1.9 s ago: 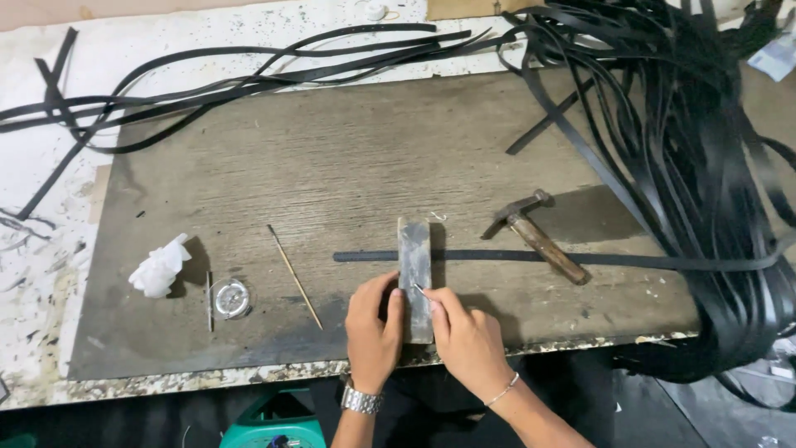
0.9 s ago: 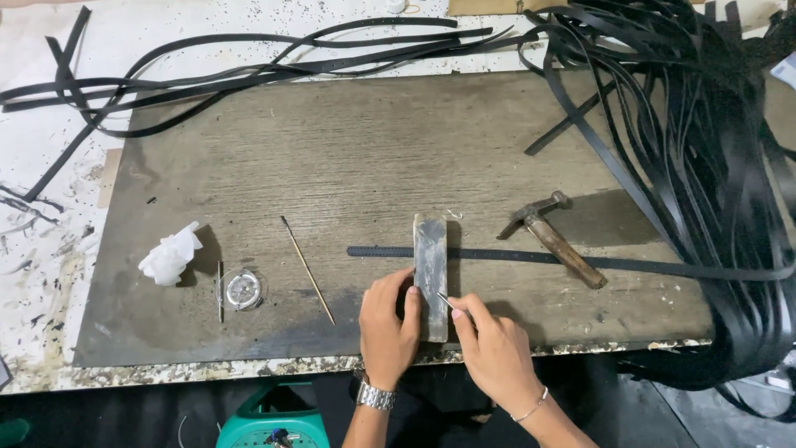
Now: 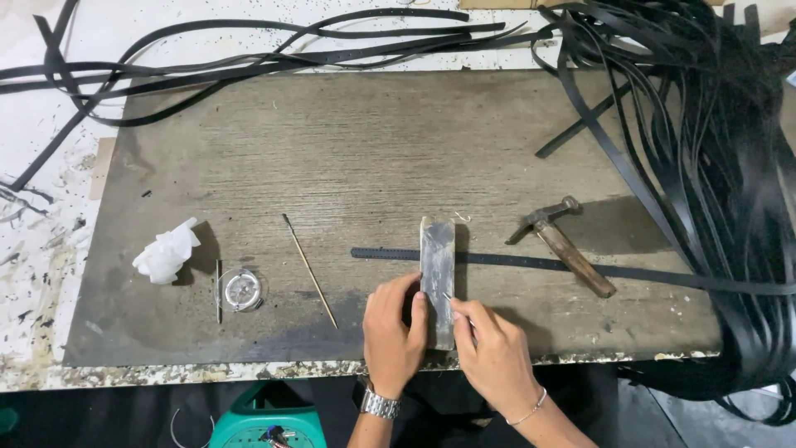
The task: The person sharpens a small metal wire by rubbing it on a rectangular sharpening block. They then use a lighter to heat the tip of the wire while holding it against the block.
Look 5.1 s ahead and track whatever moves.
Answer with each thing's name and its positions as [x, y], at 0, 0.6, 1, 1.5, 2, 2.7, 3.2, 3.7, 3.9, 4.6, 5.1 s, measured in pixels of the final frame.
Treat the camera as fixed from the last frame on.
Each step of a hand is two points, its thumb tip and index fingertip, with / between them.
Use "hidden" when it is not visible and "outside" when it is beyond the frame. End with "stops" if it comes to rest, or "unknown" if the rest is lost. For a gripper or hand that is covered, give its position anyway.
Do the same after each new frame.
small metal wire: [458, 307] [454, 314] [454, 305] [457, 310] [457, 261] [456, 309] [455, 256] [454, 270] [454, 269] [457, 266] [447, 314]
right hand: [460, 317]/[452, 306] [459, 333]/[453, 326] [455, 321]/[451, 315] [458, 320]/[458, 332] [463, 273]/[462, 277] [459, 328]/[454, 322] [461, 269]/[461, 271] [462, 283]/[468, 289] [462, 285]/[464, 277] [463, 282]/[459, 283] [458, 338]/[458, 332]

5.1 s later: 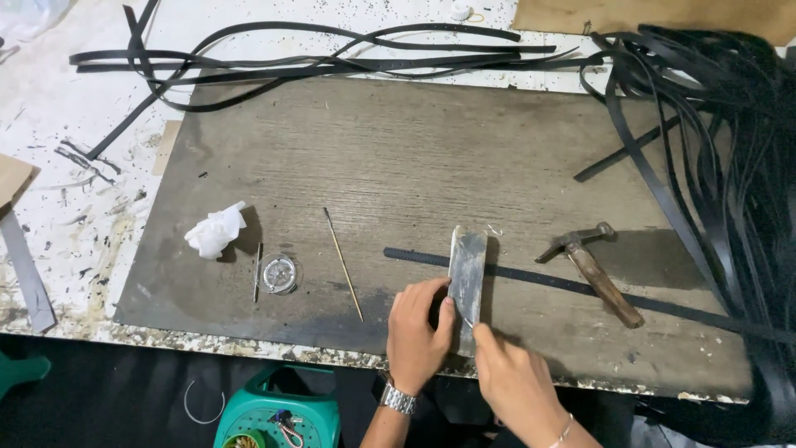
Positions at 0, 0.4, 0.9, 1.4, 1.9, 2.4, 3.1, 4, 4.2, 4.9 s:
small metal wire: [470, 324] [483, 271] [474, 315] [488, 272] [479, 318] [485, 275] [470, 319] [484, 280] [480, 288] [481, 276]
right hand: [479, 349]/[479, 343] [491, 290]/[491, 286] [481, 335]/[477, 329] [496, 276]/[491, 282] [485, 337]/[490, 343] [487, 286]/[486, 293] [478, 345]/[479, 337] [489, 289]/[491, 292] [488, 299]/[493, 309] [485, 288]/[494, 296]

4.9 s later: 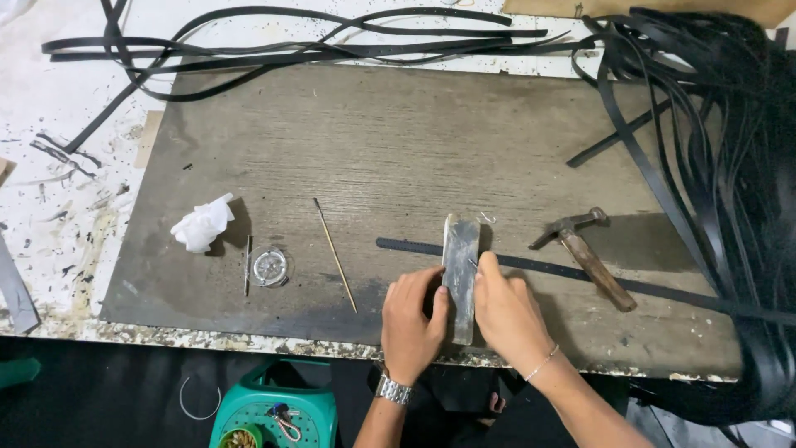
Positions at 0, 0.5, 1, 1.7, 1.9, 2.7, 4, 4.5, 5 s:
small metal wire: [475, 265] [472, 284] [468, 303] [476, 290] [472, 292] [457, 303] [472, 433] [479, 446] outside
left hand: [441, 288]/[444, 270] [442, 287]/[444, 270] [442, 287]/[444, 270] [443, 288]/[444, 272] [443, 288]/[444, 272] [439, 299]/[448, 287] [469, 444]/[475, 431] outside/[489, 446] outside
right hand: [480, 277]/[488, 285] [475, 293]/[475, 298] [472, 315]/[479, 326] [478, 302]/[487, 315] [475, 307]/[478, 323] [467, 315]/[463, 314] [479, 413]/[464, 407] [483, 431]/[476, 414] [482, 437]/[479, 422]

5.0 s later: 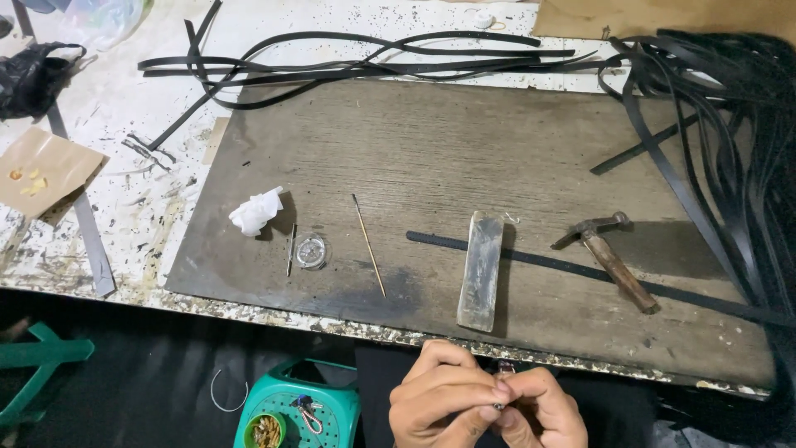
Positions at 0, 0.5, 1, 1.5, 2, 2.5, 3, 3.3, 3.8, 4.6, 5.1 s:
small metal wire: [499, 406] [499, 406] [500, 407] [502, 409] [493, 380] [504, 309] [471, 301] [455, 297] [485, 297] stops
left hand: [497, 396]/[505, 388] [493, 396]/[504, 385] [497, 401]/[504, 387] [496, 400]/[506, 389] [500, 373]/[503, 368] [502, 302]/[507, 305] [476, 295]/[478, 305] [458, 295]/[467, 304] [496, 293]/[495, 304] stops
right hand: [499, 405]/[496, 395] [489, 403]/[496, 397] [485, 404]/[498, 401] [485, 405]/[505, 400] [487, 380]/[496, 387] [509, 313]/[501, 309] [495, 309]/[492, 309] [501, 309]/[492, 310] [499, 309]/[497, 312] [501, 316]/[500, 315] [499, 317]/[501, 316]

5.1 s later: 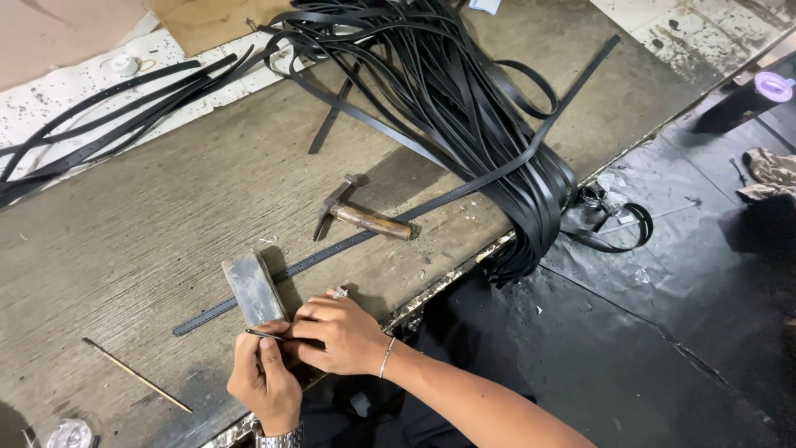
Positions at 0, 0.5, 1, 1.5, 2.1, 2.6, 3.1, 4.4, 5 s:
small metal wire: [264, 333] [268, 331] [276, 329] [256, 344] [233, 362] [213, 400] hidden hidden [182, 335]
purple lighter: hidden hidden hidden outside outside outside outside outside [297, 274]
left hand: [263, 336]/[281, 330] [264, 333]/[282, 331] [268, 335]/[287, 330] [276, 338]/[285, 331] [231, 361]/[249, 342] [217, 409]/[211, 395] outside outside [182, 339]/[210, 320]
right hand: [293, 340]/[296, 337] [292, 339]/[293, 336] [289, 342]/[291, 343] [307, 326]/[304, 325] [303, 330]/[297, 323] [317, 309]/[309, 298] [336, 355]/[332, 327] outside [283, 297]/[287, 277]

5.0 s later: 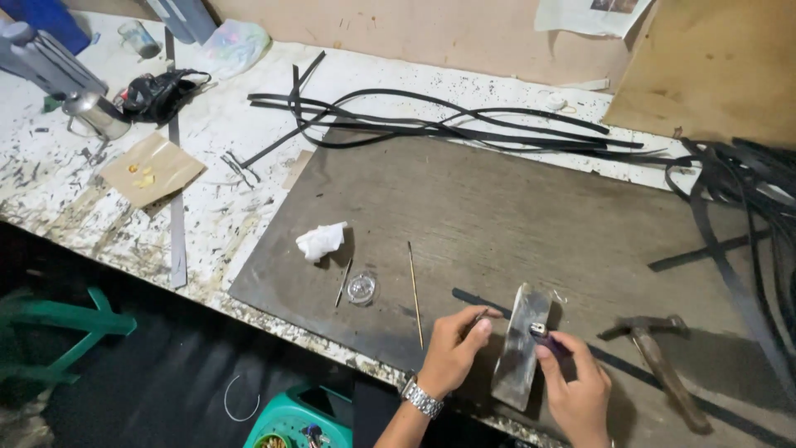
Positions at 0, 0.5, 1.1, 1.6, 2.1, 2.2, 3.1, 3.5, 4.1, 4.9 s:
small metal wire: [483, 316] [503, 317] [505, 327] [516, 342] [533, 358] stops
purple lighter: [547, 340] [555, 344] [555, 363] [557, 365] [539, 366] [540, 364] [544, 370] [540, 371] [538, 373] [548, 372]
left hand: [488, 322]/[500, 322] [498, 318]/[502, 328] [500, 333]/[508, 331] [510, 351]/[513, 342] [515, 360]/[522, 348] [514, 358]/[522, 347] [502, 350]/[503, 352] stops
right hand: [541, 353]/[552, 341] [547, 341]/[557, 337] [545, 359]/[544, 372] [559, 363]/[551, 383] [531, 361]/[529, 361] [535, 360]/[530, 360] [549, 368]/[553, 386] [539, 369]/[549, 387] stops

